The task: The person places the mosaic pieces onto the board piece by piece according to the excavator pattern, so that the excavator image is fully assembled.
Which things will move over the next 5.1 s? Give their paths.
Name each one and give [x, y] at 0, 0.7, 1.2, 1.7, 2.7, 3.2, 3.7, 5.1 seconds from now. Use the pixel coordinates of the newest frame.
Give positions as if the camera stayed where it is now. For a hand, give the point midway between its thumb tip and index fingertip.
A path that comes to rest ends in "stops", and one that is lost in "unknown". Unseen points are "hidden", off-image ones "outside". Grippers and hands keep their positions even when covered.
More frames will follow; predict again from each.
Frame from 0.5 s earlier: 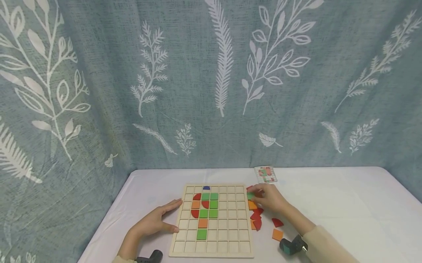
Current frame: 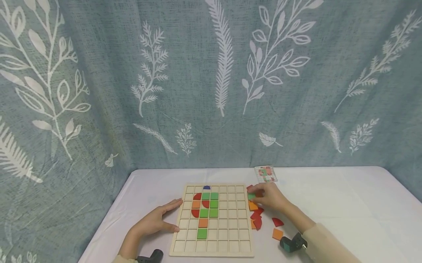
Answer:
green square tile: [251, 197] [256, 195] [233, 216] [203, 239] [199, 247] [199, 246] [207, 243] [210, 245]
right hand: [240, 195] [242, 193] [220, 214] [192, 238] [189, 243] [189, 243] [196, 241] [204, 236]

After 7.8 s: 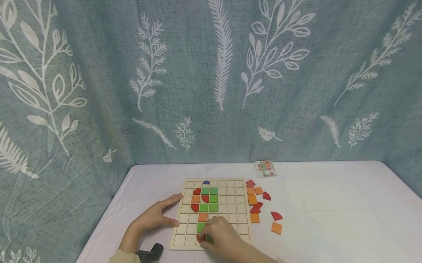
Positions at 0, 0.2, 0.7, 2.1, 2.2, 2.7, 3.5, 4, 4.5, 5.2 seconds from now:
orange square tile: [252, 199] [252, 199] [252, 199] [252, 201] [252, 201] [254, 202] [232, 239] stops
right hand: [191, 238] [191, 237] [232, 210] [240, 198] [240, 199] [241, 200] [219, 236] [220, 238] [222, 238] [248, 219]

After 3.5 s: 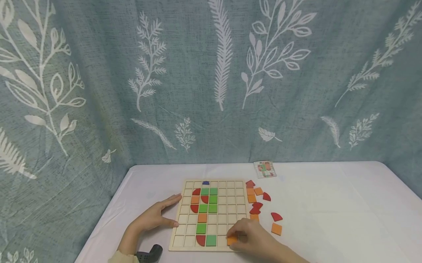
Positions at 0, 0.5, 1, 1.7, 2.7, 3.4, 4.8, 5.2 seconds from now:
orange square tile: [276, 229] [276, 229] [276, 229] [276, 229] [276, 228] [252, 227] [264, 228] [264, 228]
right hand: [219, 237] [220, 239] [222, 239] [247, 220] [260, 227] [239, 225] [243, 225] [221, 235]

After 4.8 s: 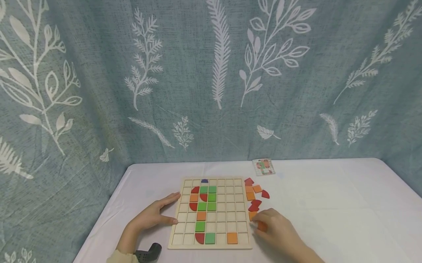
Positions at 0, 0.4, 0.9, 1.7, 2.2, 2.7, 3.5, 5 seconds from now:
orange square tile: [232, 238] [231, 238] [231, 238] [223, 237] stops
red quarter-circle tile: [275, 214] [275, 214] [275, 214] [275, 214] [275, 214] [275, 214] [262, 213] [231, 227]
right hand: [242, 223] [220, 234] [219, 234] [211, 235] [216, 230] [259, 210] [246, 209] [216, 225]

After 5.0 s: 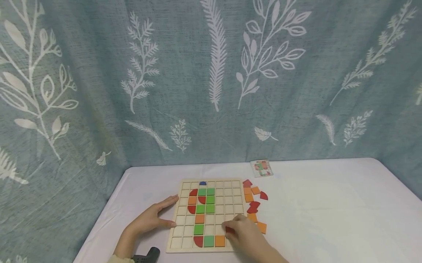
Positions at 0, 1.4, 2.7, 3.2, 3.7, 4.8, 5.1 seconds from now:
red quarter-circle tile: [252, 210] [252, 210] [233, 240] stops
right hand: [215, 228] [244, 207] [222, 237] [219, 238] [220, 238] [244, 179] [237, 183]

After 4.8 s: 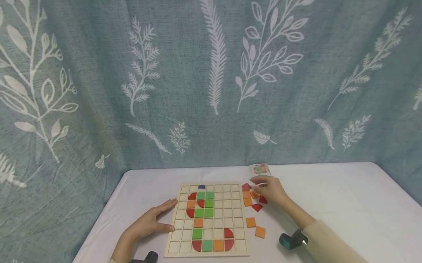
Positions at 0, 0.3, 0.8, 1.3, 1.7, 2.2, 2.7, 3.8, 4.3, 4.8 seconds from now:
red quarter-circle tile: [246, 188] [245, 188] [246, 188] [237, 186] [220, 188] stops
red quarter-circle tile: [262, 199] [262, 199] [262, 199] hidden hidden hidden hidden [262, 198] [264, 198] [255, 191]
right hand: [243, 183] [236, 186] [236, 187] [226, 185] [210, 187] [208, 188] [208, 189] [250, 194] [251, 194] [242, 189]

